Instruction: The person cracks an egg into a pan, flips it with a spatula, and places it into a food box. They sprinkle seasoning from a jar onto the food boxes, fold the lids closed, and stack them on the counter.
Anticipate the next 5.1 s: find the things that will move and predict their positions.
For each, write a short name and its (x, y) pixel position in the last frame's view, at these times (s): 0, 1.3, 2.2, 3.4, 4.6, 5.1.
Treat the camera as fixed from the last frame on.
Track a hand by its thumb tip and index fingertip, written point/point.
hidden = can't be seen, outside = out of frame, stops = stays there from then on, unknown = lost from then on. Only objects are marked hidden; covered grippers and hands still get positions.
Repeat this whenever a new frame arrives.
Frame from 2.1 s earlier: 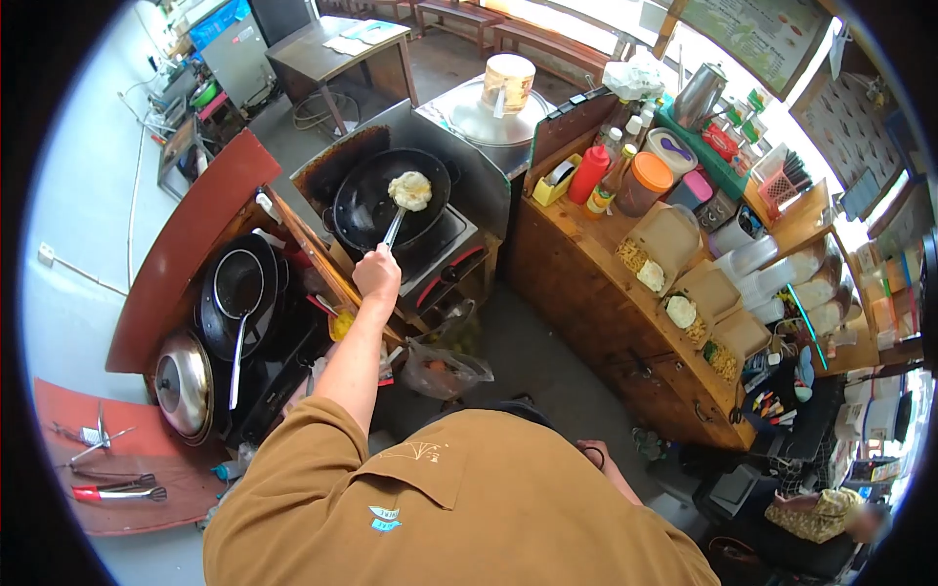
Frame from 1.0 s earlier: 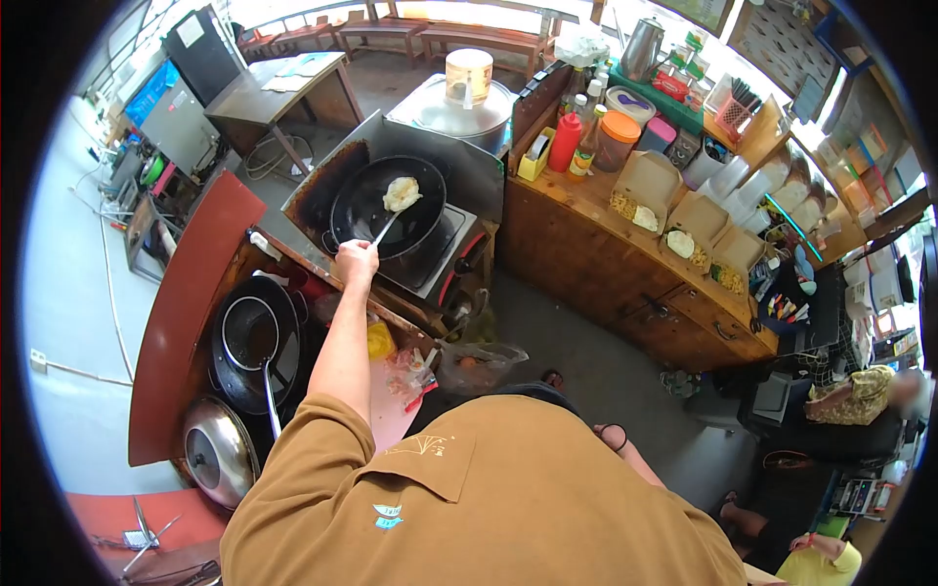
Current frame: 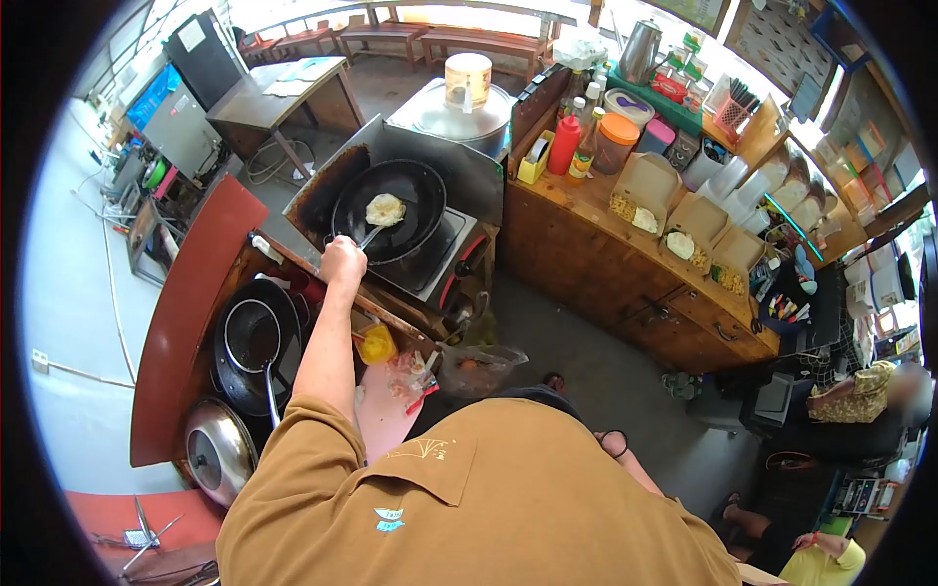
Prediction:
metal spatula: (372, 233) (340, 218) (385, 231) (402, 221) stops
fried egg: (385, 211) (396, 212) (398, 200) (415, 188) (431, 196) (421, 192)
left hand: (353, 249)/(353, 249) (317, 244)/(318, 241) (365, 257)/(366, 259) (391, 253)/(389, 255) stops
right hand: (594, 431)/(592, 439) (603, 419)/(604, 427) (609, 403)/(609, 402) (611, 390)/(611, 393) (581, 424)/(582, 428) (583, 438)/(582, 437)

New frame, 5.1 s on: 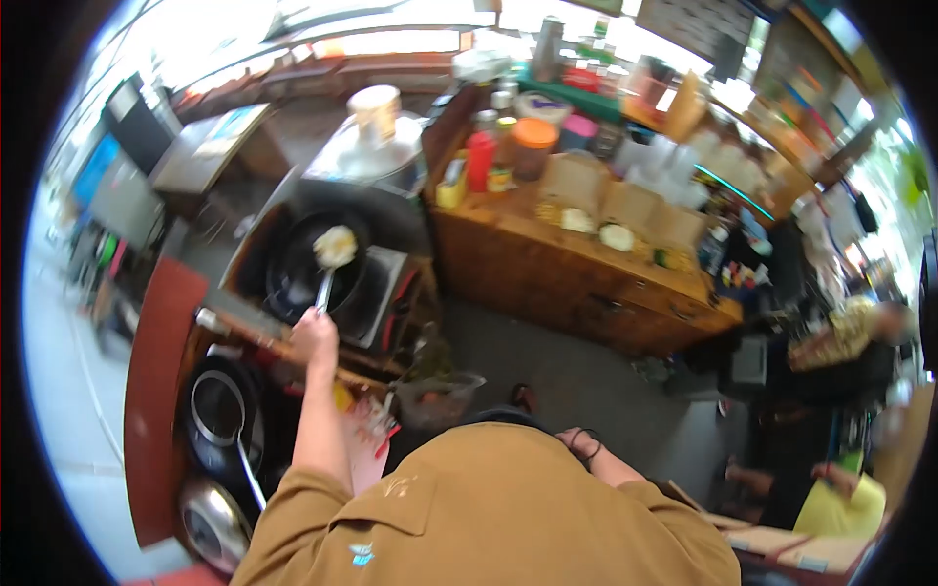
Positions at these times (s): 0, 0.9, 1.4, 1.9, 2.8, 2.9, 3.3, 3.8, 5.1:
right hand: (555, 448)/(554, 446) (560, 432)/(558, 435) stops

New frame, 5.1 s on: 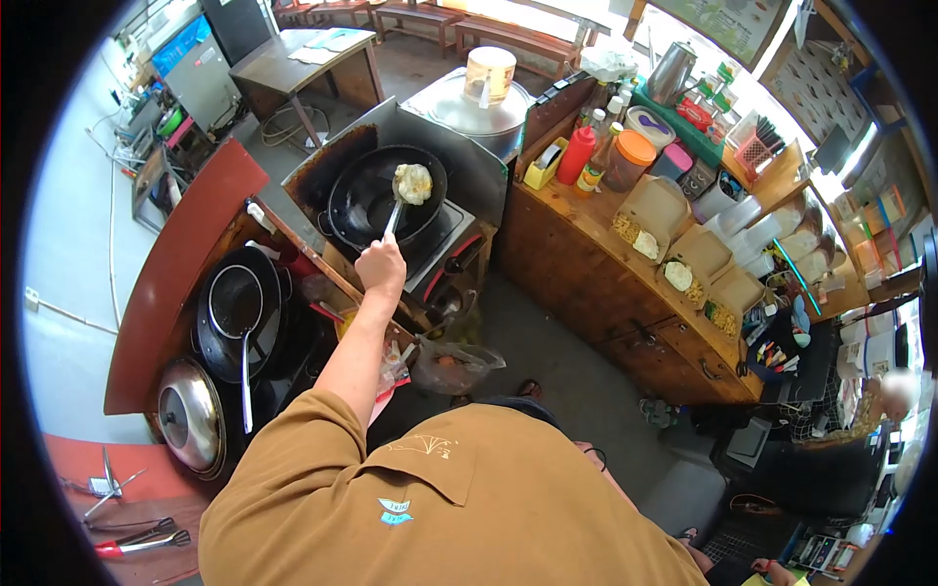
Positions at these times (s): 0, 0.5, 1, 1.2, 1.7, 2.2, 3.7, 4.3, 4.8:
metal spatula: (397, 211) (401, 210) (406, 211) (406, 211) (402, 212) (403, 213) (375, 212) (352, 198) (344, 195)
fried egg: (413, 183) (417, 182) (425, 183) (426, 183) (421, 183) (420, 184) (393, 183) (374, 179) (368, 175)
left hand: (388, 243)/(387, 244) (390, 242)/(387, 245) (394, 243)/(389, 246) (395, 243)/(389, 245) (392, 243)/(387, 247) (391, 244)/(386, 246) (352, 232)/(349, 232) (325, 211)/(321, 214) (313, 205)/(311, 210)

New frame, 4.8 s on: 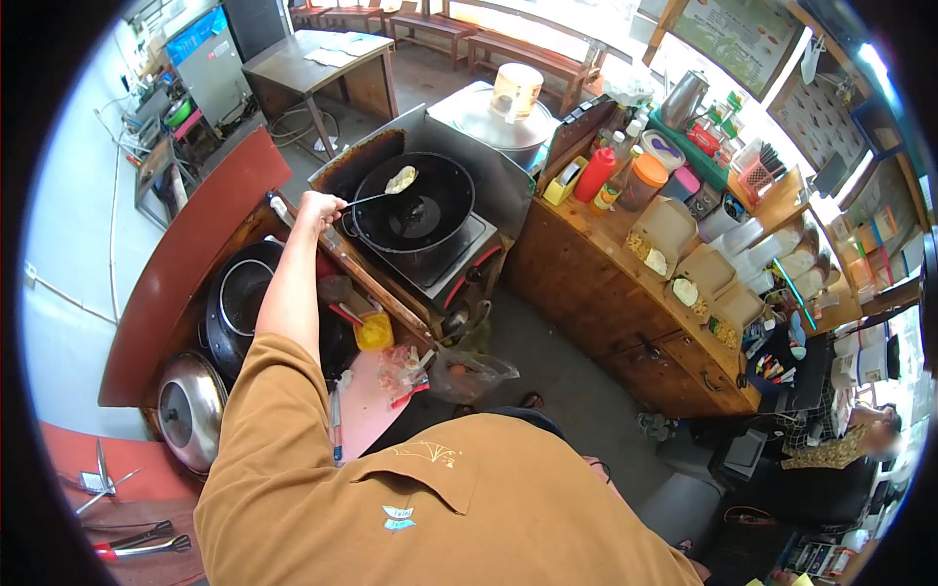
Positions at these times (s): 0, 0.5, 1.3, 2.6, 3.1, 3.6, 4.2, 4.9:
metal spatula: (375, 196) (374, 197) (386, 206) (424, 220) stops
fried egg: (402, 179) (400, 181) (408, 186) (444, 195) stops
left hand: (343, 203)/(341, 208) (343, 201)/(340, 207) (365, 223)/(364, 219) (410, 249)/(407, 252) (411, 250)/(409, 251) unknown

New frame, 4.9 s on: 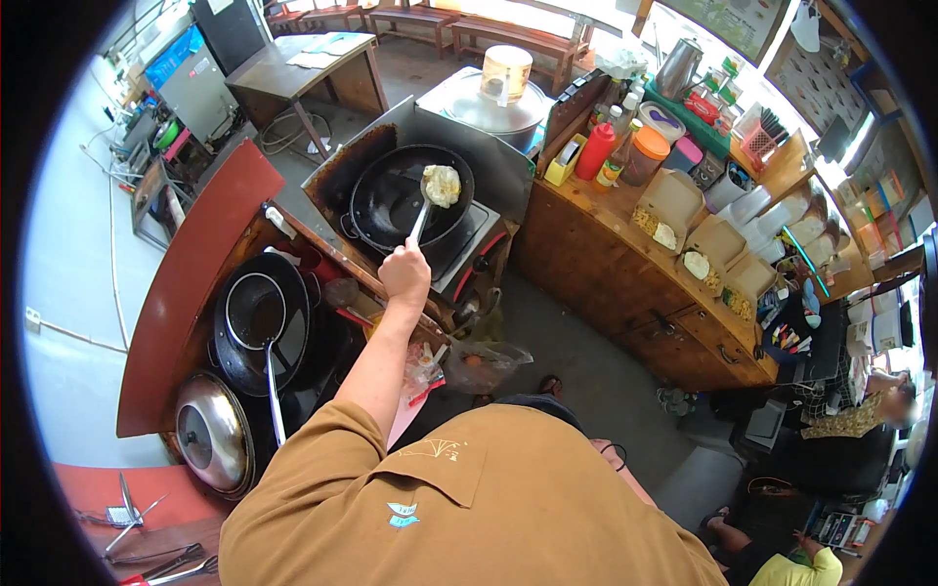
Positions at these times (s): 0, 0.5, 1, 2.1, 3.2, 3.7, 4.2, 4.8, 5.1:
metal spatula: (424, 212) (420, 217) (482, 163) (710, 288) (740, 264) (473, 205) (379, 233) (445, 196) (444, 222)
fried egg: (441, 185) (443, 186) (558, 142) (734, 298) stops
left hand: (414, 247)/(412, 245) (402, 243)/(394, 240) (479, 204)/(469, 187) (728, 294)/(729, 285) (758, 282)/(762, 277) (525, 277)/(511, 269) (388, 226)/(388, 241) (535, 189)/(514, 193) (680, 266)/(672, 261)
right hand: (585, 443)/(579, 446) (587, 442)/(583, 441) (601, 443)/(597, 444) (662, 475)/(655, 478) (654, 472)/(651, 471) (682, 435)/(676, 438) (790, 283)/(786, 286) (869, 266)/(868, 262) (855, 289)/(854, 289)

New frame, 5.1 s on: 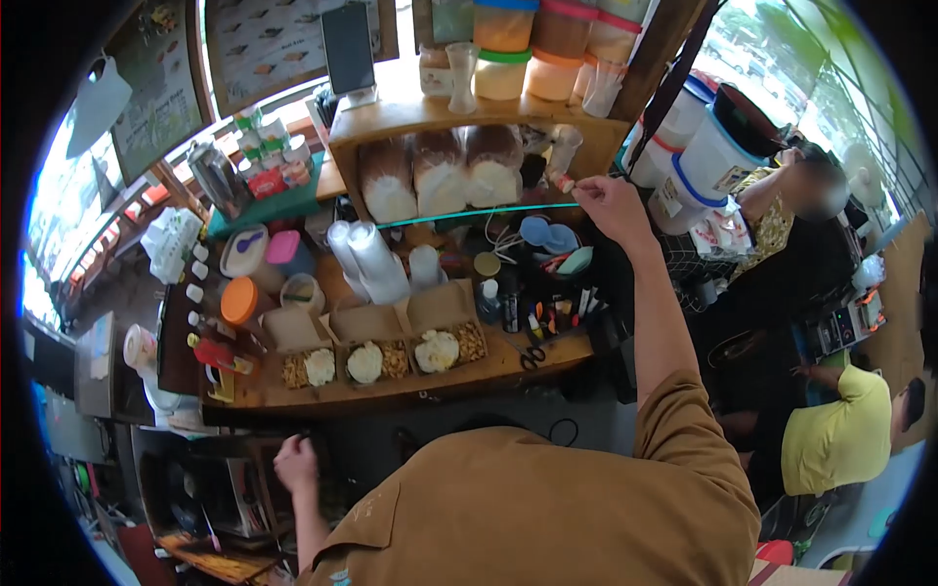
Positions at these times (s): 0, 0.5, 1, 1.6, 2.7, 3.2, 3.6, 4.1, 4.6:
glass seasoning jar: (487, 272) (487, 272) (480, 267) (479, 245) (271, 389) (273, 373) (272, 374) (270, 372) (343, 362)
gold jar lid: (487, 264) (487, 264) (480, 257) (469, 247) (369, 427) (369, 427) (372, 427) (395, 425) (418, 422)
left hand: (301, 441)/(296, 438) (409, 432)/(402, 430) (371, 449)/(366, 444) (342, 423)/(340, 413) (282, 409)/(265, 378) (275, 388)/(260, 360) (274, 391)/(260, 361) (275, 388)/(257, 361) (339, 379)/(332, 346)
right hand: (577, 194)/(582, 187) (518, 264)/(523, 256) (478, 274)/(488, 261) (480, 250)/(494, 225) (384, 442)/(357, 413) (377, 443)/(361, 409) (380, 445)/(367, 410) unknown

